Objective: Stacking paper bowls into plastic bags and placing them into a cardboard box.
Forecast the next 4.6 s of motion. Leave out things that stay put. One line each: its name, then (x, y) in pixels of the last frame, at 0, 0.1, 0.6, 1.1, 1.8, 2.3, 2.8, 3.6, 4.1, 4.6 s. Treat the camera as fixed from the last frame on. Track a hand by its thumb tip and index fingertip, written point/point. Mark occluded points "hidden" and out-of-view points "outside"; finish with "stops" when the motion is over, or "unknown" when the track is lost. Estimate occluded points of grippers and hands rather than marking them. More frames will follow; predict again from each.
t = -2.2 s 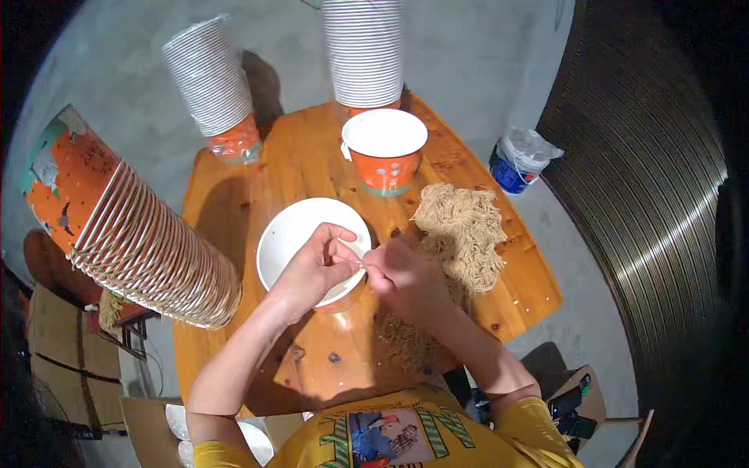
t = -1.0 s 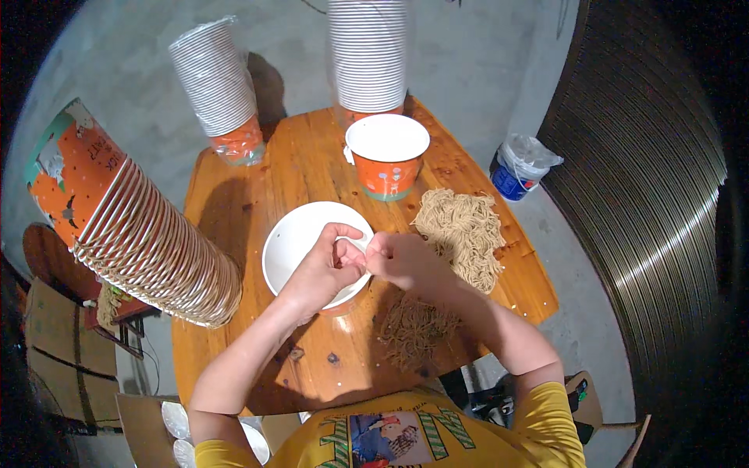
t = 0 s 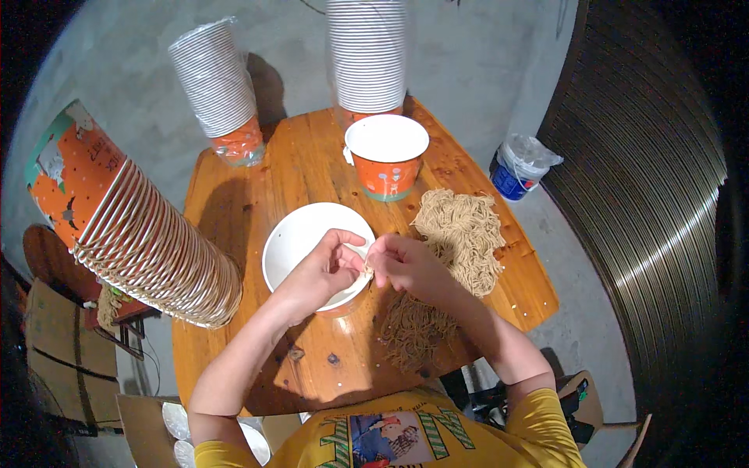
piece of twine: (367, 268) (367, 268) (371, 275) (372, 285) (371, 278) (368, 285) (368, 285) (360, 279) (362, 304) (360, 309)
left hand: (359, 274)/(362, 247) (363, 277)/(364, 248) (358, 277)/(361, 267) (362, 268)/(361, 269) (364, 269)/(361, 269) (362, 266)/(356, 265) (359, 262)/(353, 263) (344, 260)/(346, 254) (351, 291)/(368, 290) (351, 292)/(366, 293)
right hand: (371, 258)/(377, 268) (370, 256)/(377, 268) (381, 270)/(384, 274) (381, 287)/(379, 296) (376, 281)/(374, 285) (370, 293)/(373, 300) (378, 295)/(378, 296) (366, 312)/(360, 314) (373, 342)/(366, 346) (371, 353)/(364, 352)

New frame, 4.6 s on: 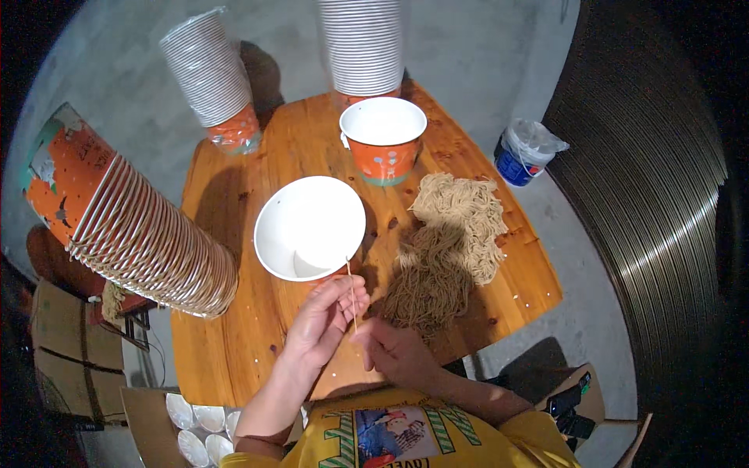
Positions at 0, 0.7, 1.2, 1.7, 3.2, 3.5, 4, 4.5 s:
orange paper bucket: (310, 233) (314, 232) (317, 224) (330, 216) (307, 269) stops
piece of twine: (353, 298) (355, 300) (347, 306) (338, 308) (348, 226) (355, 245) (371, 255) (374, 271)
left hand: (343, 280)/(359, 281) (347, 288)/(361, 288) (338, 269)/(347, 270) (322, 263)/(334, 263) (289, 291)/(277, 280) (381, 340)/(365, 323) (355, 344)/(346, 337) (343, 342)/(330, 335)
right hand: (364, 343)/(358, 342) (364, 341)/(360, 343) (357, 355)/(357, 351) (354, 355)/(356, 351) (404, 231)/(397, 246) (402, 245)/(397, 265) (405, 293)/(405, 282) (363, 342)/(371, 334)

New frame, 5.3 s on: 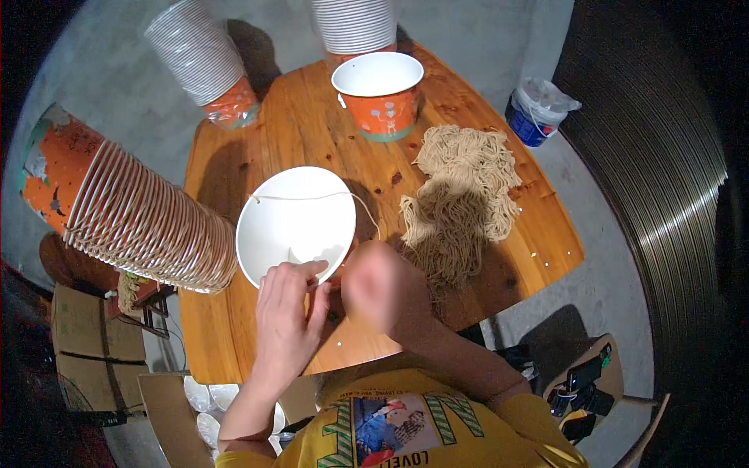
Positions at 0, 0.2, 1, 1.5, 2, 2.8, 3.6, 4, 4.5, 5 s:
piece of twine: (365, 211) (364, 209) (347, 196) (285, 209) (330, 205) (292, 210) (299, 210) (294, 212) (305, 216) (306, 217)
left hand: (322, 289)/(319, 269) (324, 286)/(320, 262) (326, 240)/(322, 241) (346, 245)/(349, 245) (354, 245)/(361, 250) (351, 245)/(355, 240) (346, 251)/(349, 229) (352, 258)/(348, 249) (348, 256)/(342, 251) (347, 258)/(341, 254)
right hand: (352, 273)/(365, 271) (350, 271)/(363, 269) (362, 258)/(365, 254) (352, 239)/(345, 231) (376, 237)/(379, 224) (359, 273)/(356, 262) (358, 259)/(367, 247) (363, 259)/(373, 249) (366, 264)/(373, 260) (367, 261)/(373, 260)

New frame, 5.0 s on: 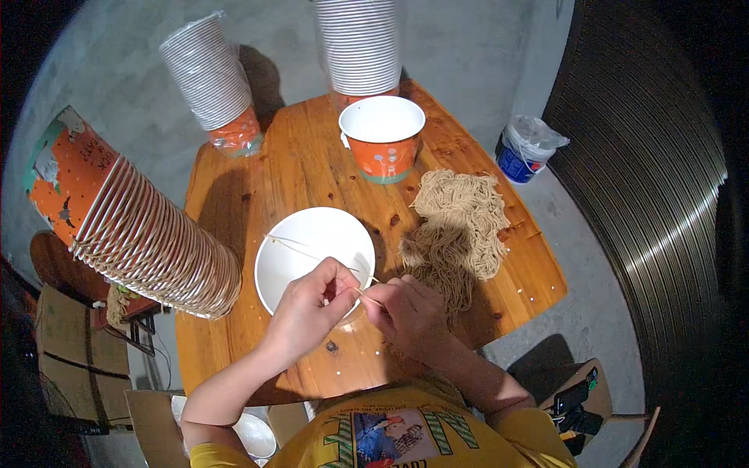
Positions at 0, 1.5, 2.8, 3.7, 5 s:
orange paper bucket: (315, 262) (315, 262) (313, 263) (319, 259) (349, 234)
piece of twine: (316, 256) (309, 250) (309, 250) (354, 283) (333, 286)
left hand: (353, 295)/(347, 291) (359, 293)/(358, 263) (358, 288)/(352, 288) (354, 322)/(365, 317) (317, 292)/(323, 293)
right hand: (370, 298)/(377, 298) (375, 292)/(375, 282) (363, 314)/(372, 309) (371, 332)/(377, 328) (381, 327)/(361, 314)

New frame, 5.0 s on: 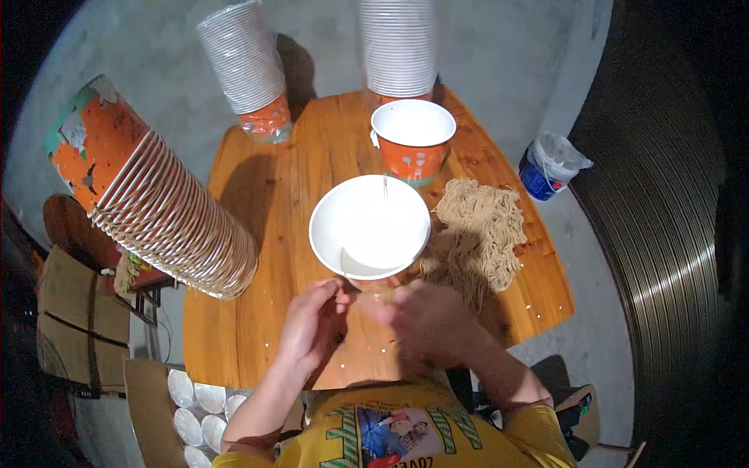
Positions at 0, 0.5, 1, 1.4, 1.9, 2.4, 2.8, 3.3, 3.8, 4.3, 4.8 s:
orange paper bucket: (370, 232) (359, 226) (96, 175) hidden (63, 128) (78, 150) (92, 140) stops
orange paper bucket: (413, 140) (413, 140) (413, 140) (413, 140) (413, 140) (413, 140) (413, 140) (397, 154) (339, 220) (322, 241) (318, 240)
piece of twine: (348, 281) (276, 231) (151, 129) (75, 46) (102, 124) (123, 145) (123, 191) hidden hidden hidden hidden
left hand: (332, 284)/(337, 286) (320, 293)/(291, 225) unknown
right hand: (391, 325)/(373, 311) (441, 206)/(438, 208) (204, 43)/(199, 53) unknown

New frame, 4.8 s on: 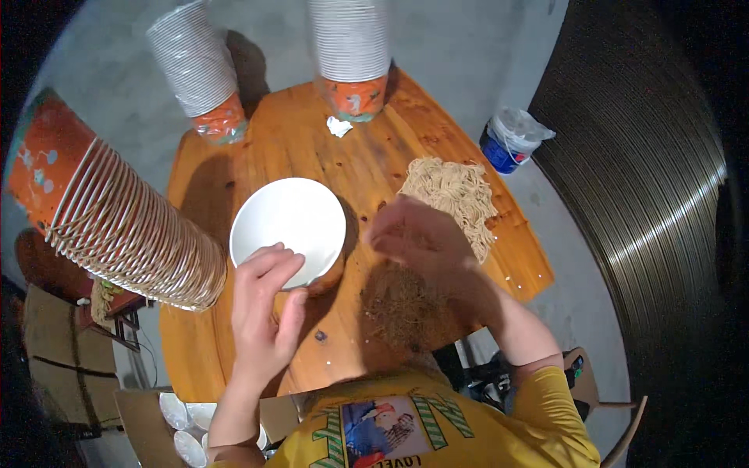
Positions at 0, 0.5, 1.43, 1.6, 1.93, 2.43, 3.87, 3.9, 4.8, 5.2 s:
orange paper bucket: (289, 235) (290, 239) (290, 239) (290, 240) (289, 242) (298, 241) (292, 239) (292, 238) (302, 241) (304, 242)
piece of twine: hidden (342, 282) (322, 309) (325, 303) (334, 291) hidden (335, 250) (334, 249) (358, 259) (345, 273)
left hand: (304, 293)/(302, 263) (328, 307)/(344, 303) (278, 304)/(277, 300) (274, 293)/(276, 278) (309, 297)/(313, 276) (317, 294)/(320, 269) (328, 258)/(327, 237) (330, 261)/(330, 237) (350, 263)/(351, 268) (351, 259)/(354, 261)
right hand: (375, 251)/(375, 243) (368, 258)/(370, 249) (327, 318)/(331, 312) (330, 311)/(335, 308) (340, 294)/(347, 293) (342, 284)/(350, 283) (335, 256)/(338, 253) (335, 256)/(337, 253) (364, 241)/(359, 241) (347, 280)/(356, 275)

